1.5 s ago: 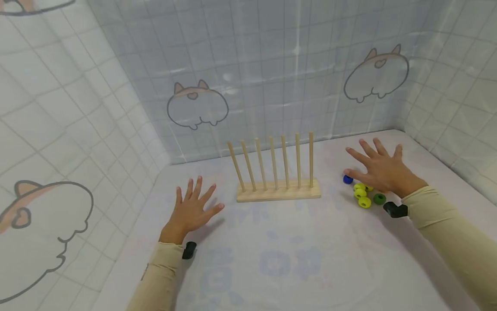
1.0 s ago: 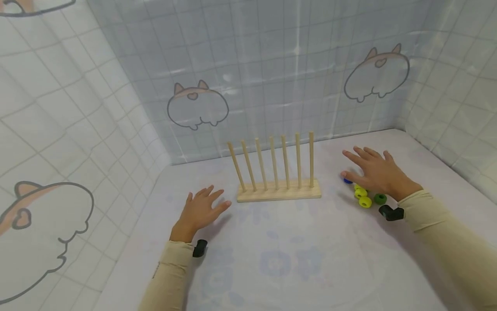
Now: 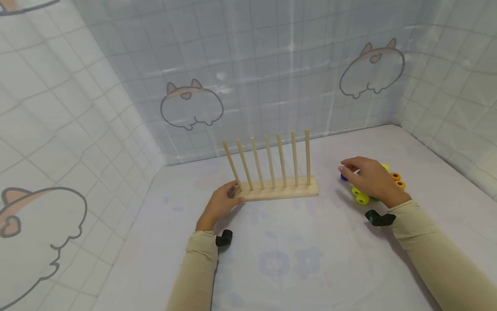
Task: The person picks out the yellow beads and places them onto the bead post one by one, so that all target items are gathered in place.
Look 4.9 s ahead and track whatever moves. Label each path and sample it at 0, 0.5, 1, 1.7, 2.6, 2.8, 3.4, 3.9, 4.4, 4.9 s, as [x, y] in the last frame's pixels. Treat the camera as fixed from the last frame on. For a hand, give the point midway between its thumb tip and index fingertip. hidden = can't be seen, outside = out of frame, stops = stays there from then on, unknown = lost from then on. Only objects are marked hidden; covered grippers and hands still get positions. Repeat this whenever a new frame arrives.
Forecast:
yellow bead: [362, 200] [362, 200] [362, 200] [362, 200] [362, 200] [362, 200] [360, 197] [358, 192] [356, 188] [353, 185]
right hand: [337, 167] [344, 169] [349, 172] [351, 181] [357, 193] [356, 196] [354, 200] [353, 192] [351, 185] [346, 185]

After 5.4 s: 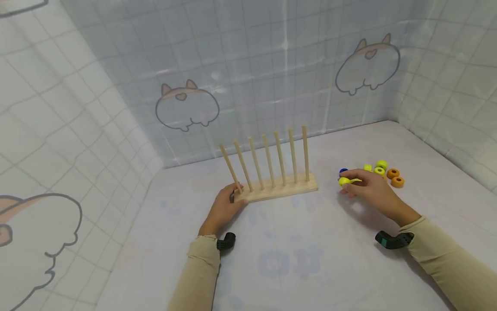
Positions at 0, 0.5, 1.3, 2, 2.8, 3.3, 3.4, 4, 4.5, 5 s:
yellow bead: [344, 181] [342, 178] [339, 160] [336, 143] [328, 137] [321, 130] [322, 129] [317, 122] [313, 118] [309, 121]
right hand: [336, 182] [332, 178] [332, 157] [330, 141] [319, 133] [315, 126] [314, 125] [310, 118] [306, 114] [302, 119]

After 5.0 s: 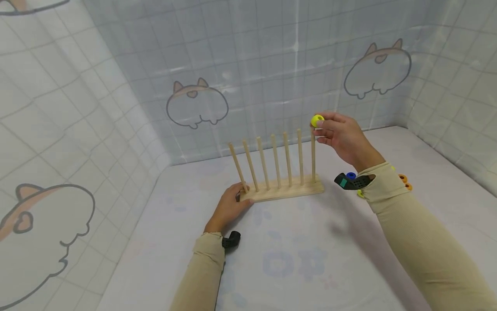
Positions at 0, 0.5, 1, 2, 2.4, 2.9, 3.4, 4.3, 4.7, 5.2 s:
yellow bead: [317, 121] [314, 122] [312, 121] [312, 124] [311, 122] [310, 124] [311, 127] [310, 128] [310, 134] [311, 178]

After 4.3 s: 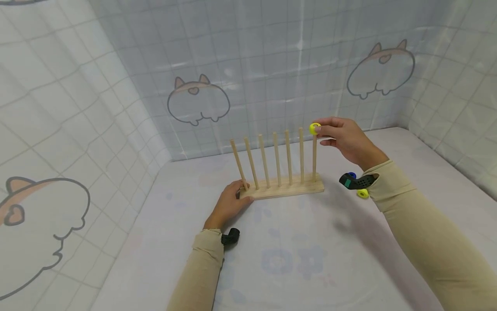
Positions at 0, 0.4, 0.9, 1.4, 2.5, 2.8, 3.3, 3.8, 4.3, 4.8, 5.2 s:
yellow bead: [315, 129] [314, 134] [314, 179] stops
right hand: [308, 126] [308, 126] [312, 126] [326, 130] [349, 153] [354, 160] [361, 166] [364, 171] [362, 181] [360, 187] [358, 189]

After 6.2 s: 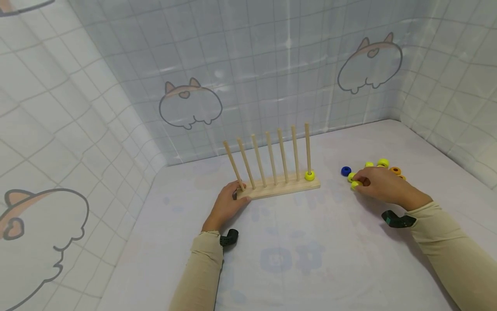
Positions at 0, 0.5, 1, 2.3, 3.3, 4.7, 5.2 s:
yellow bead: [356, 185] [354, 181] [354, 175] [353, 173] [353, 172] [346, 169] [344, 165]
right hand: [351, 186] [349, 181] [349, 171] [348, 169] [347, 171] [339, 169] [335, 165]

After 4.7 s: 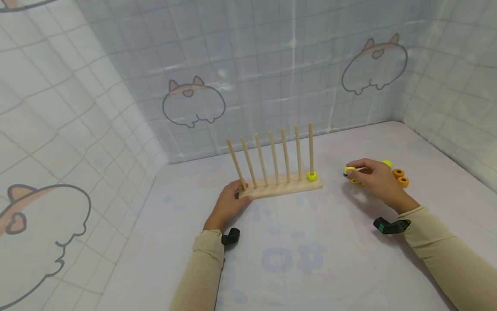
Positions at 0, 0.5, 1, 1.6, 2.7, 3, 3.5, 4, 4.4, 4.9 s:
yellow bead: [349, 170] [347, 166] [340, 164] [330, 156] [322, 138] [322, 129] [318, 123] [316, 120] [313, 119] [311, 119]
right hand: [342, 170] [338, 165] [332, 162] [324, 153] [314, 133] [314, 125] [312, 120] [309, 118] [306, 116] [303, 117]

